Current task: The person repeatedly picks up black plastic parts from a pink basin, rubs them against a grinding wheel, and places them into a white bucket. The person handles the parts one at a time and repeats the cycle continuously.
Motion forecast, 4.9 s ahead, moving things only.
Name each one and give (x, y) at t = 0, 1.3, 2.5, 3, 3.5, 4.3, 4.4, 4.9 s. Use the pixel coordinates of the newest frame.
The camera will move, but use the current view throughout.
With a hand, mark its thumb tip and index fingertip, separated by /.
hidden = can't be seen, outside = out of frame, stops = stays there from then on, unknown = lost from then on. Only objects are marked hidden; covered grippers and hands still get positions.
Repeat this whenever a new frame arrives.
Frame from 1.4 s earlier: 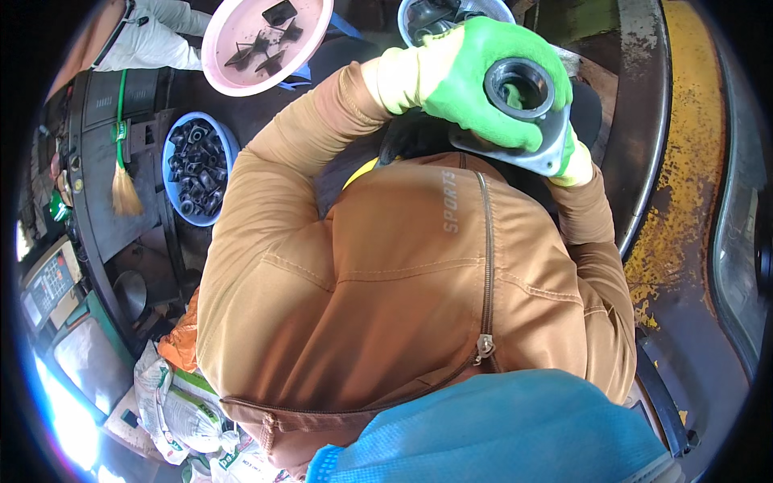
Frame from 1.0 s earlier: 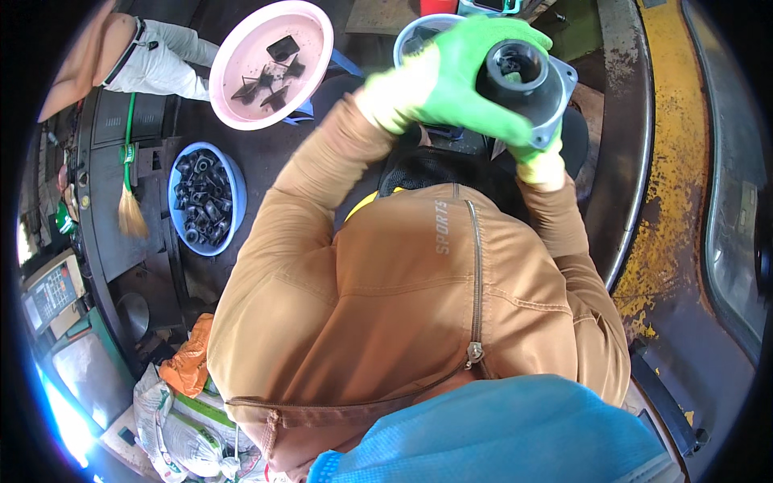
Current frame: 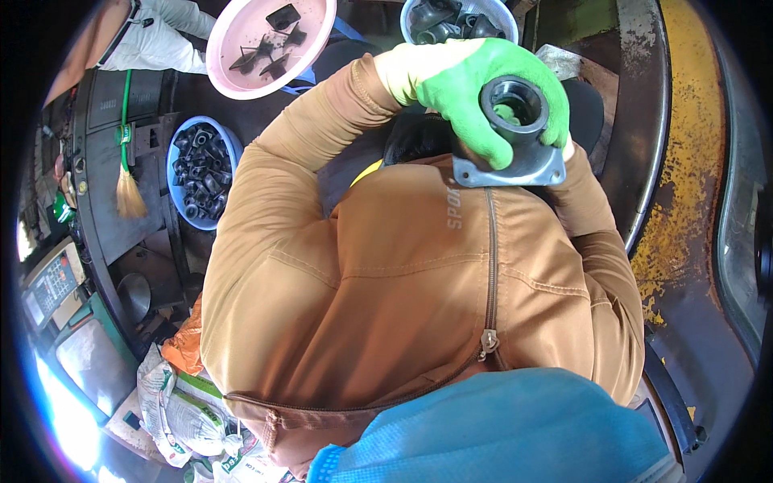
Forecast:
black plastic horn with square flange: (511, 130) outside (263, 103) (197, 180) hidden hidden hidden hidden
black plastic horn with square flange: hidden hidden hidden hidden hidden outside outside (503, 21)
small green-handled cutting tool: hidden outside (562, 50) (574, 37) (582, 56) (548, 68) (543, 62) (530, 82)
left hand: (494, 167)/(541, 137) (461, 18)/outside (279, 108)/(258, 101) (213, 172)/(206, 176) (229, 101)/(234, 89) outside outside (525, 46)/outside
right hand: (483, 146)/(469, 105) outside outside outside/(544, 8) (586, 29)/(570, 27) (549, 46)/(533, 43) (547, 37)/(527, 33) (538, 34)/(520, 25)

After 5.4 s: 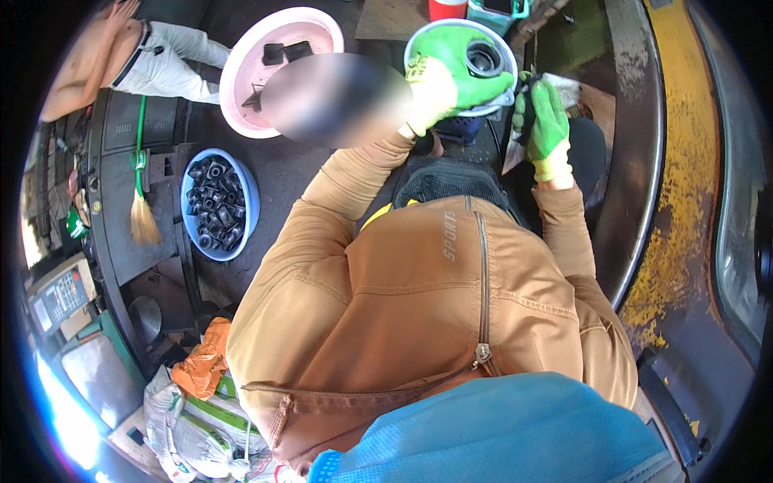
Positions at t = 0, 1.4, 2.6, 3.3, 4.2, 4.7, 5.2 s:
black plastic horn with square flange: (482, 63) (324, 44) (404, 29) (396, 96) outside hidden (434, 102)
small green-handled cutting tool: (527, 111) hidden hidden hidden (515, 74) (510, 70) (510, 78)
left hand: (506, 83)/(492, 56) (334, 61)/(323, 41) (411, 22)/(389, 3) (380, 80)/(405, 77) unknown
right hand: (523, 102)/(527, 86) (426, 6)/(428, 6) (433, 56)/(426, 45) (489, 43)/(477, 42) (515, 39)/(502, 38) stops

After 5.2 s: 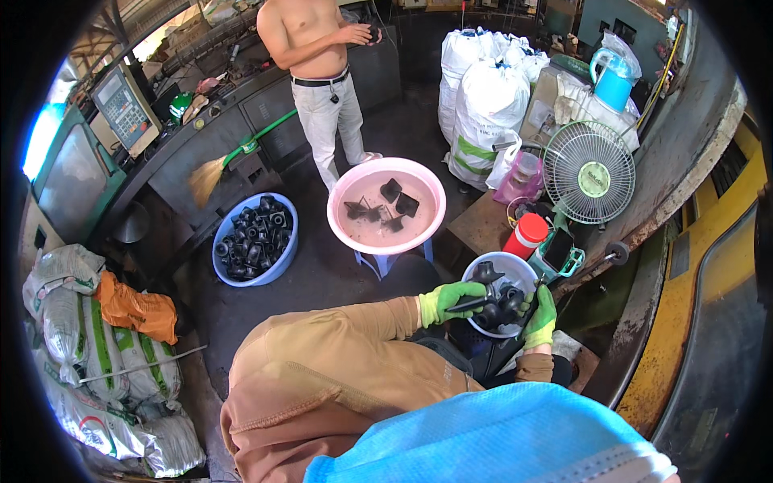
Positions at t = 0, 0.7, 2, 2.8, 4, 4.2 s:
black plastic horn with square flange: (469, 302) (462, 233) (496, 253) (523, 321) (521, 339) (520, 340)
left hand: (479, 302)/(487, 288) (459, 247)/(462, 223) (509, 259)/(507, 230) (536, 337)/(534, 306) (521, 357)/(541, 324) (518, 359)/(535, 331)
right hand: (544, 286)/(536, 282) (517, 272)/(520, 267) (505, 291)/(509, 276) (505, 314)/(524, 295) (504, 329)/(515, 309) (496, 334)/(511, 315)

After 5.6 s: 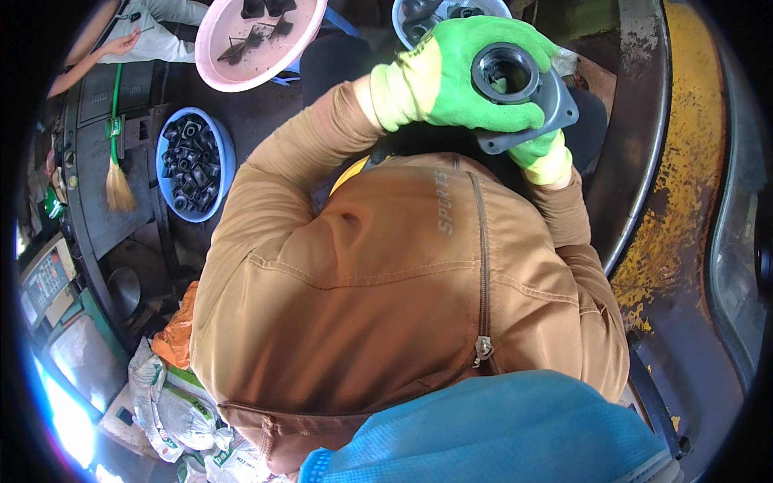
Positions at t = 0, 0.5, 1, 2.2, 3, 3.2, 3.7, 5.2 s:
black plastic horn with square flange: (519, 93) (491, 92) (520, 77) (537, 62) (505, 107) (472, 118) outside (513, 19)
small green-handled cutting tool: hidden hidden hidden hidden hidden hidden (508, 56) (476, 89)
left hand: (530, 123)/(543, 68) (485, 126)/(548, 99) (537, 107)/(550, 48) (566, 99)/(541, 29) (505, 147)/(542, 103) (446, 145)/(505, 124) (464, 21)/outside (509, 50)/outside
right hand: (468, 105)/(476, 55) (461, 102)/(473, 37) (497, 83)/(493, 39) (536, 77)/(533, 36) (474, 117)/(471, 76) (472, 102)/(440, 116) (521, 12)/(496, 0) (506, 35)/(477, 33)

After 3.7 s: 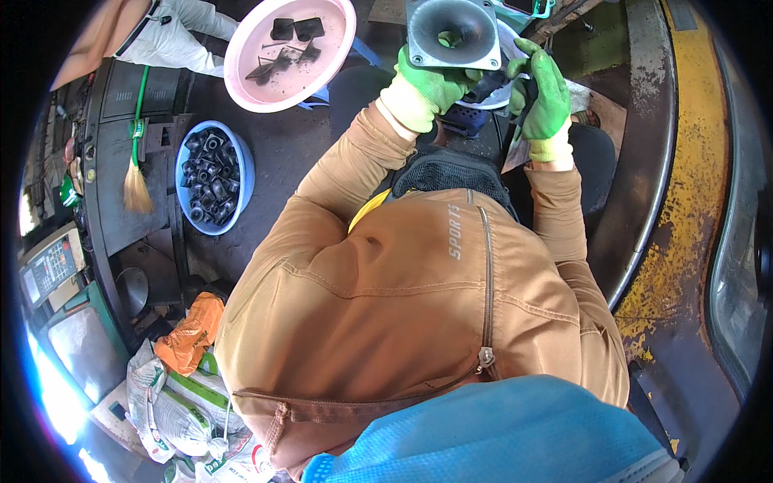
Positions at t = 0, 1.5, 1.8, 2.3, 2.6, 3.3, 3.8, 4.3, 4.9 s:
black plastic horn with square flange: (453, 34) (532, 64) (520, 66) (496, 52) (493, 58) (483, 73) (479, 78) (483, 58) (461, 37)
small green-handled cutting tool: (525, 99) (495, 130) (484, 135) (501, 119) (517, 120) hidden hidden (508, 75) (560, 111)
left hand: (487, 64)/(481, 27) (527, 95)/(486, 13) (531, 89)/(519, 39) (506, 76)/(502, 38) (502, 97)/(522, 39) (483, 89)/(488, 53) (472, 89)/(487, 55) (467, 67)/(487, 28) (484, 49)/(467, 15)
right hand: (539, 57)/(516, 43) (524, 77)/(498, 76) (503, 77)/(475, 83) (522, 67)/(498, 71) (531, 72)/(520, 52) (516, 81)/(518, 59) (504, 88)/(501, 66) (491, 81)/(488, 67) (592, 83)/(567, 81)

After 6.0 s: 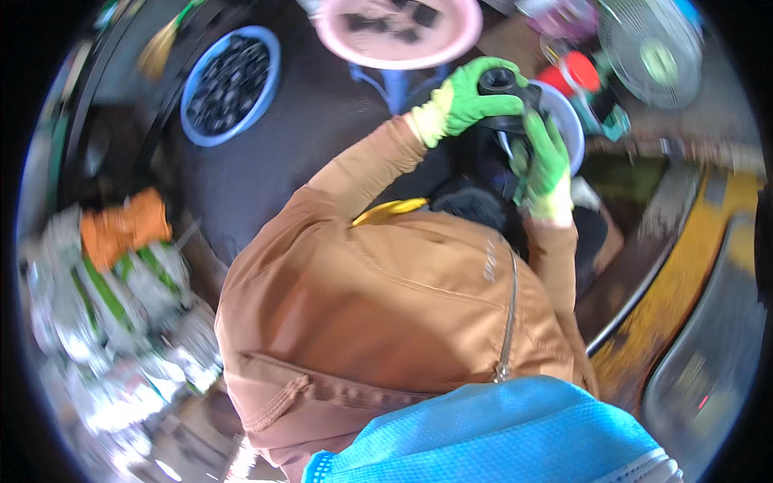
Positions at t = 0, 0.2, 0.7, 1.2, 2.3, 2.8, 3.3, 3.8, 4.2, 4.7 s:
black plastic horn with square flange: (506, 97) (361, 56) (230, 97) hidden hidden hidden hidden hidden hidden hidden
black plastic horn with square flange: hidden hidden hidden hidden (560, 115) (592, 171) (589, 175) (587, 170) (589, 174) (599, 191)
small green-handled cutting tool: (524, 175) (556, 180) (615, 192) (613, 224) (587, 226) (574, 210) (571, 209) (577, 211) (578, 212) hidden
left hand: (509, 109)/(515, 83) (367, 58)/(366, 43) (225, 106)/(232, 98) (334, 43)/(344, 36) (563, 126)/(559, 88) (592, 183)/(608, 132) (601, 201)/(623, 179) (598, 194)/(604, 167) (595, 192)/(606, 166) (607, 215)/(626, 190)
right hand: (531, 124)/(523, 113) (577, 111)/(553, 105) (630, 153)/(613, 153) (630, 200)/(621, 190) (607, 206)/(600, 199) (599, 184)/(593, 175) (596, 189)/(592, 178) (604, 192)/(599, 178) (606, 195)/(600, 179) (583, 191)/(593, 177)

